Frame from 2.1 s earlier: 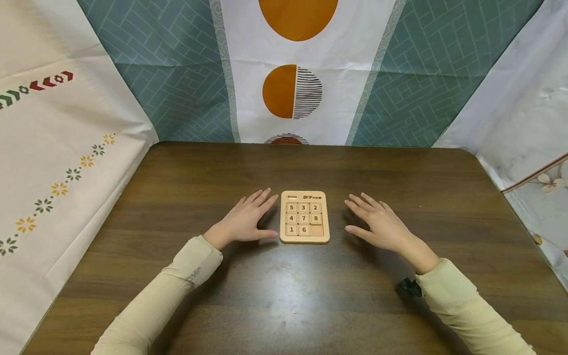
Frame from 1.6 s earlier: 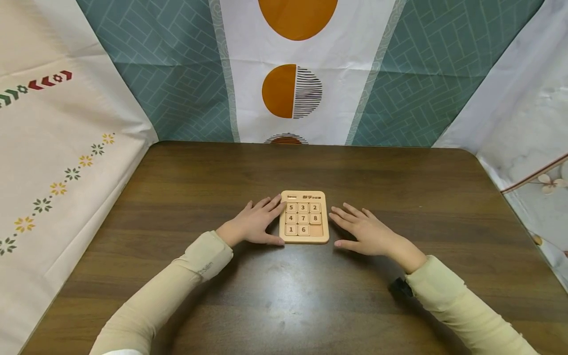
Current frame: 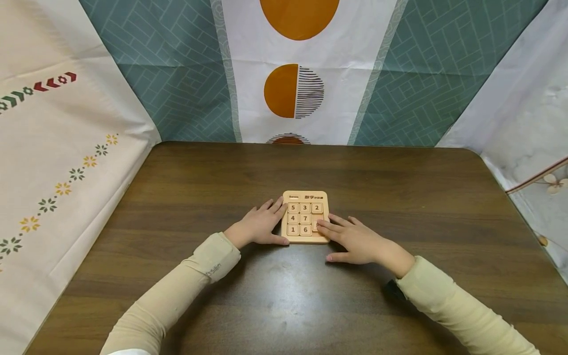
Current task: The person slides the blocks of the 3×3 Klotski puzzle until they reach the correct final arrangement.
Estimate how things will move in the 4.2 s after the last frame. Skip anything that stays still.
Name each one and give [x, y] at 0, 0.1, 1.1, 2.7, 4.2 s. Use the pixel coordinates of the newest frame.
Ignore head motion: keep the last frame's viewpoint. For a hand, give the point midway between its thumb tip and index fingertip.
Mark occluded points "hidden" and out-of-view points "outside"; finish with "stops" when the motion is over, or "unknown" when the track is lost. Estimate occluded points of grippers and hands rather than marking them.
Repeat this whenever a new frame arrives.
wooden number 7 tile: [305, 218] [305, 218] [305, 218] [317, 219] hidden
right hand: [318, 243] [318, 245] [307, 236] [314, 237] [306, 233]

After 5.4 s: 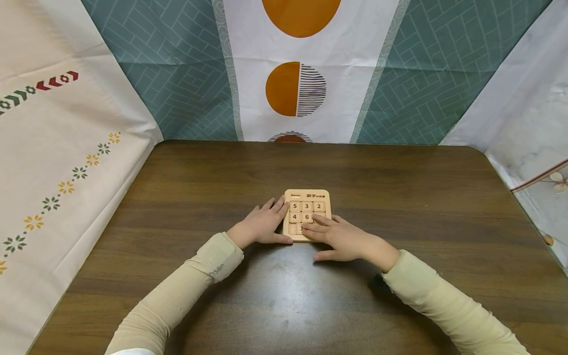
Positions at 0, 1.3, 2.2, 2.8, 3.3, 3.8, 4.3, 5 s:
wooden number 4 tile: [295, 217] [295, 218] [295, 229] stops
right hand: [304, 245] [296, 235] [298, 233] [294, 220] [294, 226] [294, 233] [300, 225] [299, 220]

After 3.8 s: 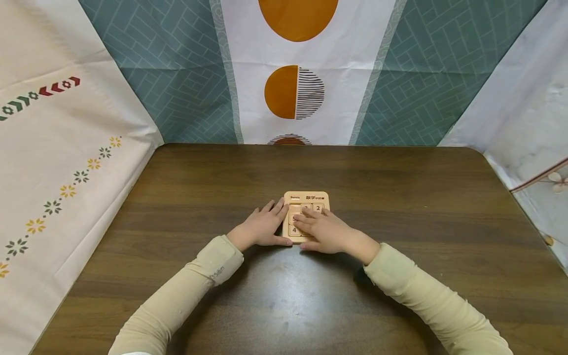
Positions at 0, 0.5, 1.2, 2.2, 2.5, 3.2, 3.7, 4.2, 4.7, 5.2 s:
right hand: [293, 234] [299, 226] [298, 222] [316, 221] unknown

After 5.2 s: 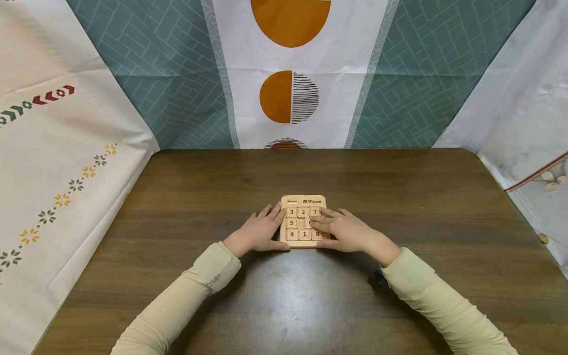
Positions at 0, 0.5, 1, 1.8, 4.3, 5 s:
wooden number 1 tile: [304, 234] [304, 234] [304, 229] [304, 222] stops

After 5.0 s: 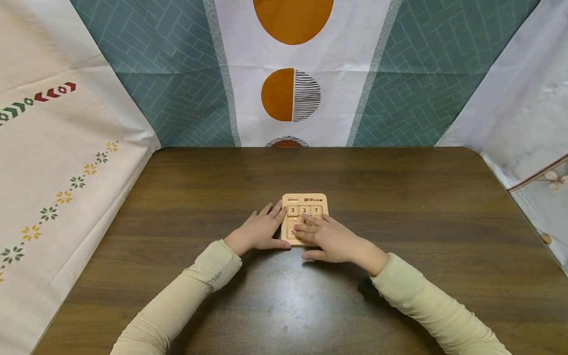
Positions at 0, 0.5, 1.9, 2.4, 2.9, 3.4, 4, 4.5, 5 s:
wooden number 1 tile: [305, 221] [304, 221] [292, 221] stops
wooden number 3 tile: [293, 210] [293, 210] [293, 210] [293, 210] [293, 210] [293, 210] [299, 211] [304, 212] [304, 212]
wooden number 2 tile: [304, 210] [304, 210] hidden [304, 218] stops

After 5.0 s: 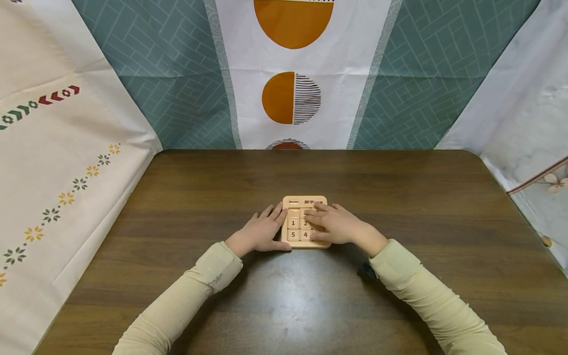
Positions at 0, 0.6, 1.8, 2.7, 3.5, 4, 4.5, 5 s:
wooden number 6 tile: hidden hidden hidden hidden hidden [318, 224] [308, 224] [306, 224]

